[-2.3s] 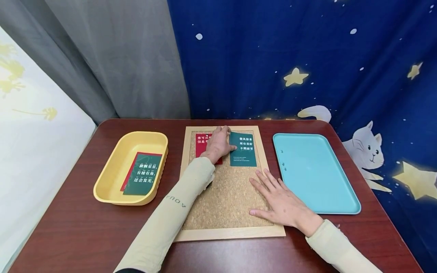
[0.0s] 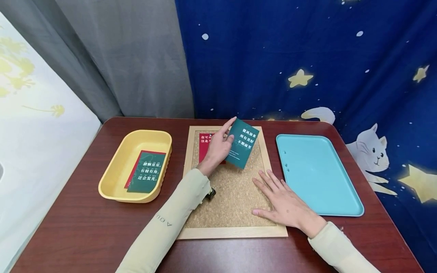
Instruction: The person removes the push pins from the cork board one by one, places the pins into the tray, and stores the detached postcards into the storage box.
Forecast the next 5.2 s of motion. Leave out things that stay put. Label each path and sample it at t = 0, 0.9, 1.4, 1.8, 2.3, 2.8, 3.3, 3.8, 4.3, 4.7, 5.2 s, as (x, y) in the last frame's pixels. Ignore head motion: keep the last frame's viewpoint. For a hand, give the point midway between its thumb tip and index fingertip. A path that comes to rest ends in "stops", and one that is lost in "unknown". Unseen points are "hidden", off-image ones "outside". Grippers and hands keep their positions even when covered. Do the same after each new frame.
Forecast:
green postcard with white text: (241, 144) (229, 150) (221, 151) (213, 150) (204, 149) (191, 147) (181, 147) (171, 151) (158, 155) (152, 156) (143, 158)
left hand: (230, 125) (217, 131) (209, 132) (201, 131) (189, 130) (176, 129) (164, 130) (154, 134) (142, 140) (134, 141) (124, 142)

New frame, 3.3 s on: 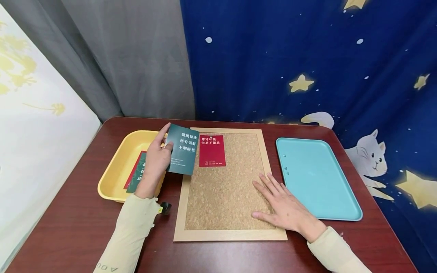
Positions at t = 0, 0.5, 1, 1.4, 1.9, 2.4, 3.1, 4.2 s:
green postcard with white text: (182, 149) (172, 153) (159, 157) (152, 157) (144, 159) (144, 165) (145, 169) (146, 171)
left hand: (165, 131) (155, 135) (143, 141) (134, 141) (125, 143) (128, 148) (130, 158) (131, 149)

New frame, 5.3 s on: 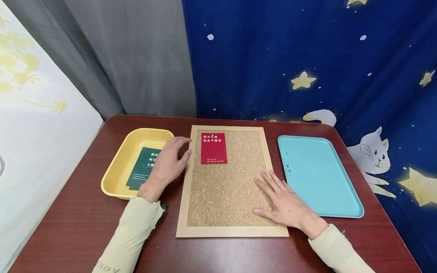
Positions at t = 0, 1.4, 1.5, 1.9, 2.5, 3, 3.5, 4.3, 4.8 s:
left hand: (187, 146) (205, 156) stops

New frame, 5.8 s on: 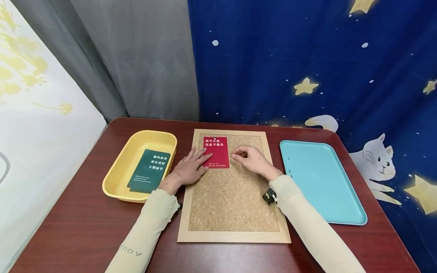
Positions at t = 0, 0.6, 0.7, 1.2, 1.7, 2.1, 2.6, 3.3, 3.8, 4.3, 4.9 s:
right hand: (228, 155) (226, 154) (225, 153) (221, 148) (217, 144) (215, 141) (214, 139) (212, 139) stops

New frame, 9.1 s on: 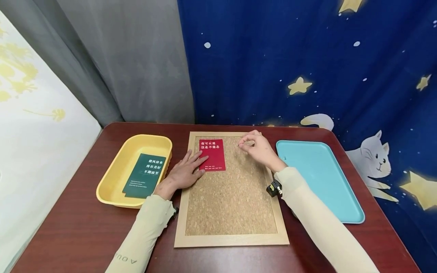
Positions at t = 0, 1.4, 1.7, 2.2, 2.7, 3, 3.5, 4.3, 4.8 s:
small metal push pin: (238, 145) (266, 149) (270, 152) (283, 156) (289, 161) (291, 163) (291, 167) (291, 167) hidden
right hand: (235, 146) (264, 150) (269, 152) (280, 155) (286, 160) (288, 162) (289, 167) (290, 166) (284, 165)

